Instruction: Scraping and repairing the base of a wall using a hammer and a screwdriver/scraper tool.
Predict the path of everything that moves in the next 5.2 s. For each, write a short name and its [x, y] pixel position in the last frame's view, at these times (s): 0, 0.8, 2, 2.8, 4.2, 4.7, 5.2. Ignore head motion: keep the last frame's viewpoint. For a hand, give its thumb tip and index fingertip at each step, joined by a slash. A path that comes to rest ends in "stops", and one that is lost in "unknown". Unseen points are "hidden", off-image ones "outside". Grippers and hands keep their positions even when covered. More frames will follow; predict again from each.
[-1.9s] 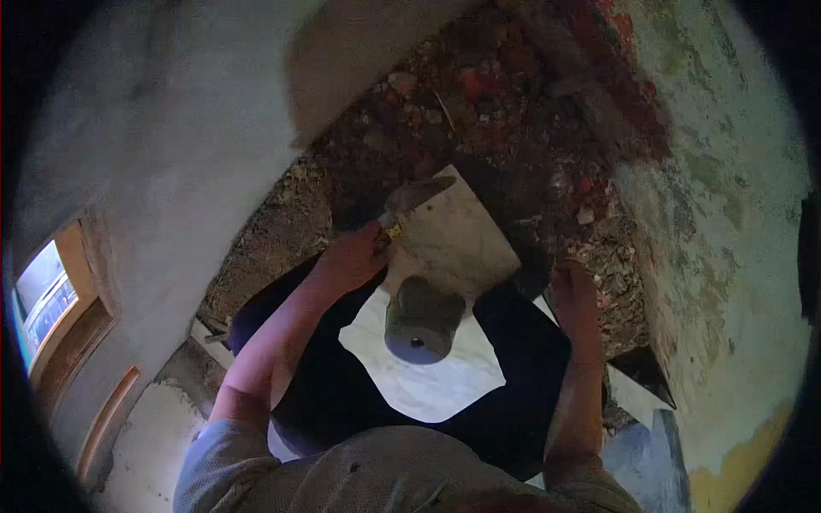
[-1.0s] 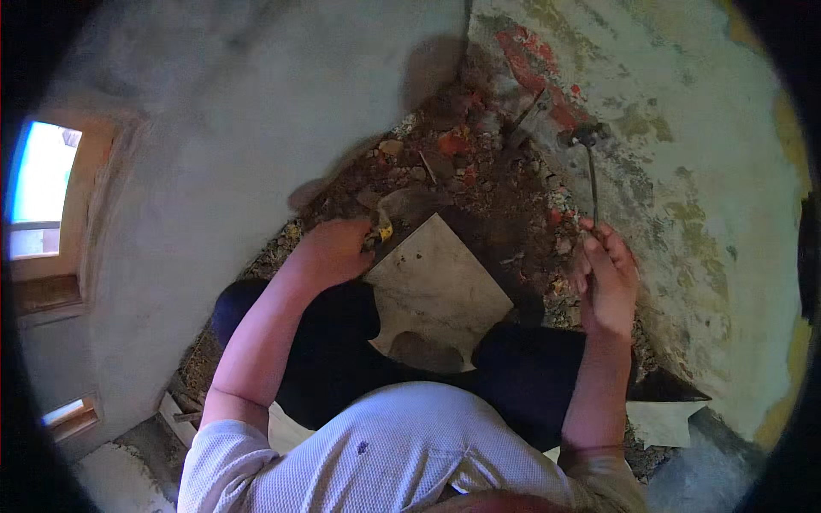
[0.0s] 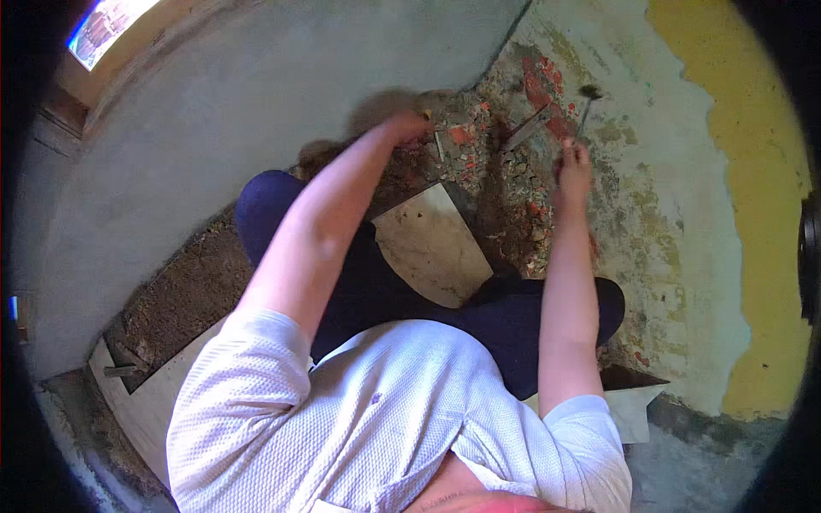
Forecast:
trowel with yellow-collared handle: [432, 110] [400, 185] [397, 197] [394, 190] [380, 188] [377, 195] [383, 190]
small metal hammer: [582, 122] [459, 193] [433, 193] [435, 194] [439, 191] [434, 196] [444, 185]
left hand: [433, 130]/[422, 136] [409, 192]/[408, 202] [413, 205]/[403, 208] [398, 197]/[398, 207] [389, 189]/[396, 204] [386, 194]/[391, 205] [392, 191]/[399, 204]
right hand: [569, 143]/[565, 144] [455, 196]/[454, 200] [435, 196]/[437, 196] [437, 196]/[432, 201] [448, 187]/[443, 192] [437, 195]/[431, 200] [445, 187]/[439, 189]

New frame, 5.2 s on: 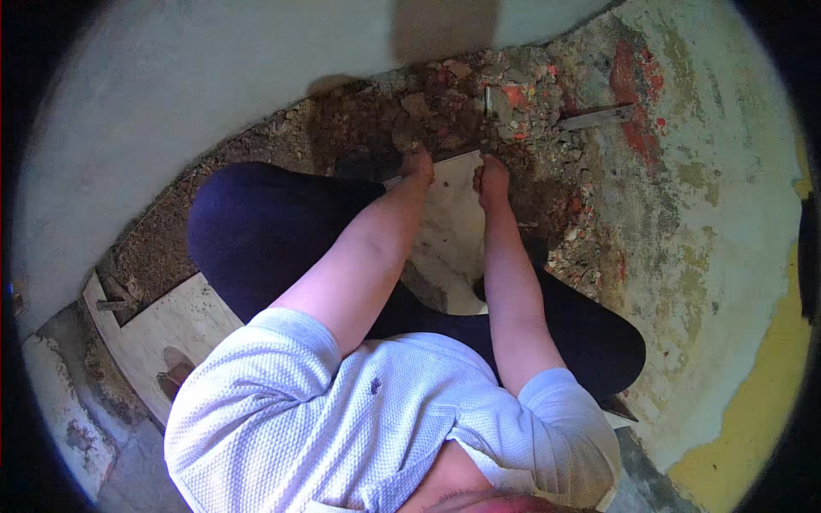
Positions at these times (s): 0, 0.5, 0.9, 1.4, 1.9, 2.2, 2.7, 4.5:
trowel with yellow-collared handle: [408, 140] [399, 143] [406, 146] [408, 156] [436, 144] [413, 142] [419, 151] [377, 106]
small metal hammer: [484, 155] [475, 156] [479, 158] [461, 159] [479, 159] [476, 160] [479, 162] [475, 105]
left hand: [419, 145]/[424, 160] [411, 144]/[417, 165] [419, 155]/[408, 156] [420, 181]/[411, 178] [438, 152]/[431, 164] [420, 154]/[405, 158] [430, 163]/[417, 166] [386, 136]/[372, 141]
right hand: [484, 158]/[476, 157] [474, 162]/[468, 160] [481, 158]/[474, 159] [459, 173]/[458, 167] [478, 159]/[475, 161] [474, 163]/[471, 168] [475, 169]/[472, 173] [473, 132]/[478, 124]

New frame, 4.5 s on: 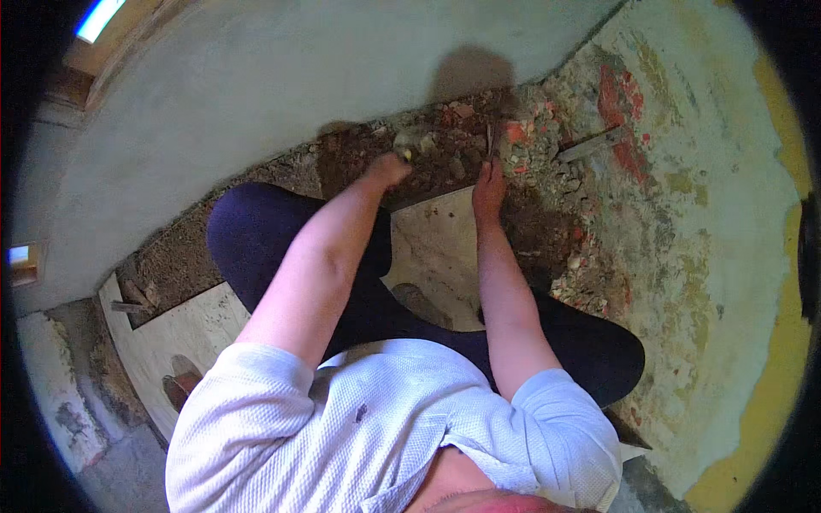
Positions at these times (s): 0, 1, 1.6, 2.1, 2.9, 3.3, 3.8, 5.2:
trowel with yellow-collared handle: [407, 146] [444, 185] [443, 179] [471, 184] [475, 198] [429, 176] [424, 171] [454, 184]
small metal hammer: [490, 147] [505, 197] [482, 194] [513, 202] [517, 216] [486, 168] [494, 138] [499, 199]
left hand: [414, 174]/[401, 178] [438, 201]/[433, 196] [444, 201]/[432, 206] [446, 203]/[437, 204] [456, 215]/[444, 216] [431, 200]/[429, 198] [427, 199]/[428, 198] [446, 207]/[437, 210]
right hand: [488, 171]/[494, 166] [499, 197]/[503, 200] [484, 199]/[489, 202] [496, 202]/[498, 200] [501, 208]/[502, 212] [490, 179]/[490, 179] [501, 158]/[498, 155] [496, 201]/[501, 200]

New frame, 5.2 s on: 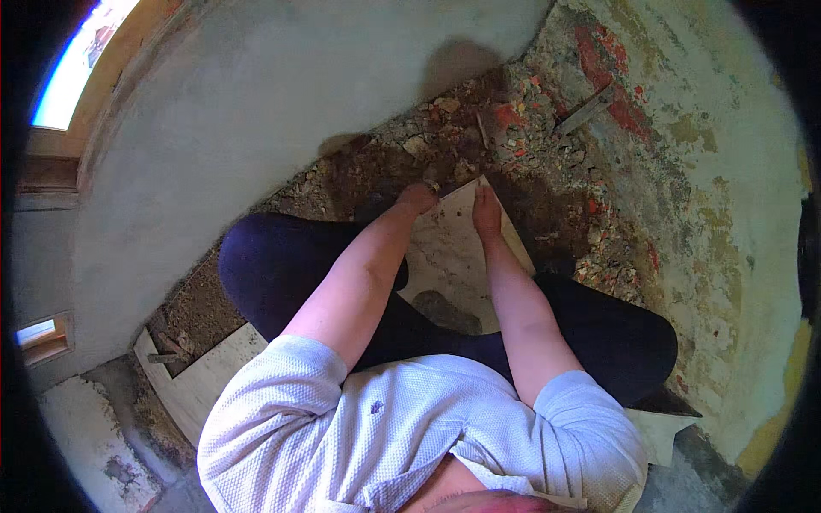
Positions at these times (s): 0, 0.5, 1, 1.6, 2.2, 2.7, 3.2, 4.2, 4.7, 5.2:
trowel with yellow-collared handle: [431, 177] [411, 179] [412, 174] [414, 171] [401, 172] [403, 174] [423, 174] [400, 163] [411, 172] [414, 172]
small metal hammer: [480, 181] [467, 143] [463, 143] [473, 135] [460, 126] [464, 153] [467, 194] [453, 171] [464, 164] [475, 152]
left hand: [430, 203]/[422, 209] [419, 200]/[409, 202] [417, 195]/[408, 197] [416, 198]/[410, 199] [413, 193]/[401, 196] [412, 199]/[402, 200] [414, 200]/[414, 196] [412, 194]/[403, 192] [406, 191]/[398, 189] [412, 194]/[405, 195]
right hand: [477, 184]/[482, 181] [469, 159]/[469, 156] [456, 153]/[459, 153] [467, 149]/[466, 148] [458, 141]/[458, 139] [465, 161]/[469, 159] [463, 192]/[466, 194] [458, 185]/[461, 183] [459, 165]/[458, 162] [470, 161]/[470, 163]

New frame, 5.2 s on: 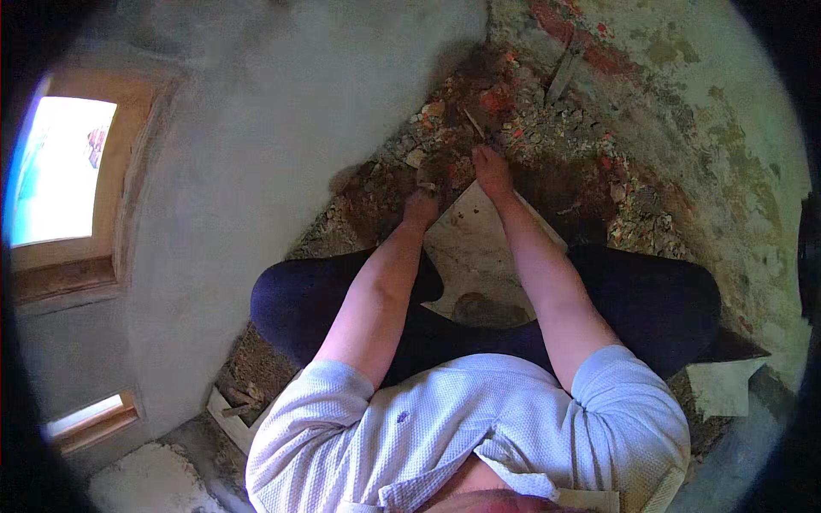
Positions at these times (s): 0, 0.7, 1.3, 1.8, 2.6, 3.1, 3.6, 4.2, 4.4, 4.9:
small metal hammer: [477, 141] [487, 132] [469, 123] [468, 120] [482, 150] [467, 121] [467, 125] [465, 126] [479, 143] [460, 124]
left hand: [434, 199]/[428, 201] [446, 199]/[436, 200] [439, 194]/[431, 194] [451, 189]/[448, 194] [447, 193]/[443, 196] [448, 193]/[443, 194] [446, 188]/[445, 195] [445, 184]/[439, 188] [455, 189]/[449, 193] [442, 187]/[438, 193]

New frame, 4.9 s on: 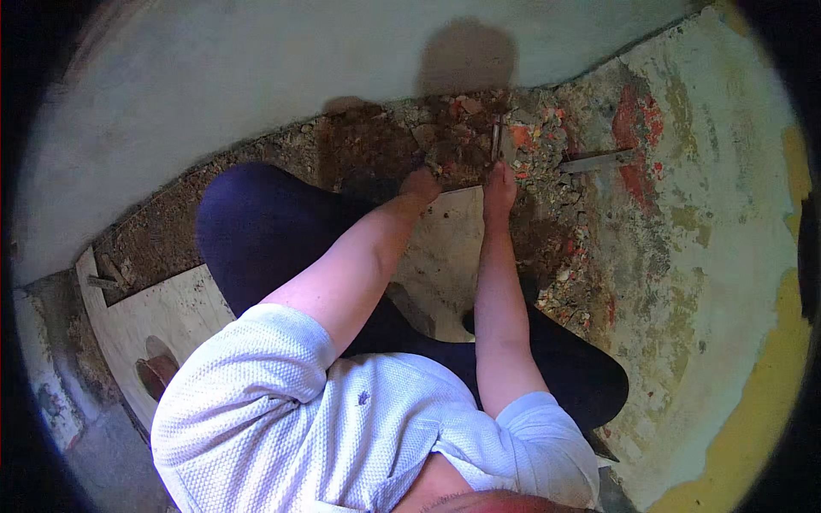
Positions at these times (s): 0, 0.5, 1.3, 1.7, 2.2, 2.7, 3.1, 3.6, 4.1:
trowel with yellow-collared handle: [432, 162] [432, 166] [435, 161] [432, 161] [422, 155] [412, 165] [407, 176] [448, 153] [443, 102]
small metal hammer: [498, 149] [496, 164] [490, 176] [484, 177] [475, 185] [469, 198] [506, 159] [655, 120] [489, 183]
left hand: [435, 181]/[426, 183] [435, 189]/[423, 185] [436, 185]/[425, 179] [438, 186]/[425, 182] [426, 180]/[406, 172] [407, 190]/[391, 187] [403, 196]/[392, 193] [441, 178]/[428, 175] [432, 137]/[410, 112]
right hand: [492, 170]/[490, 166] [490, 177]/[487, 177] [484, 185]/[483, 182] [482, 185]/[483, 184] [472, 192]/[474, 191] [464, 202]/[462, 204] [501, 163]/[498, 163] [648, 120]/[652, 109] [489, 185]/[490, 183]

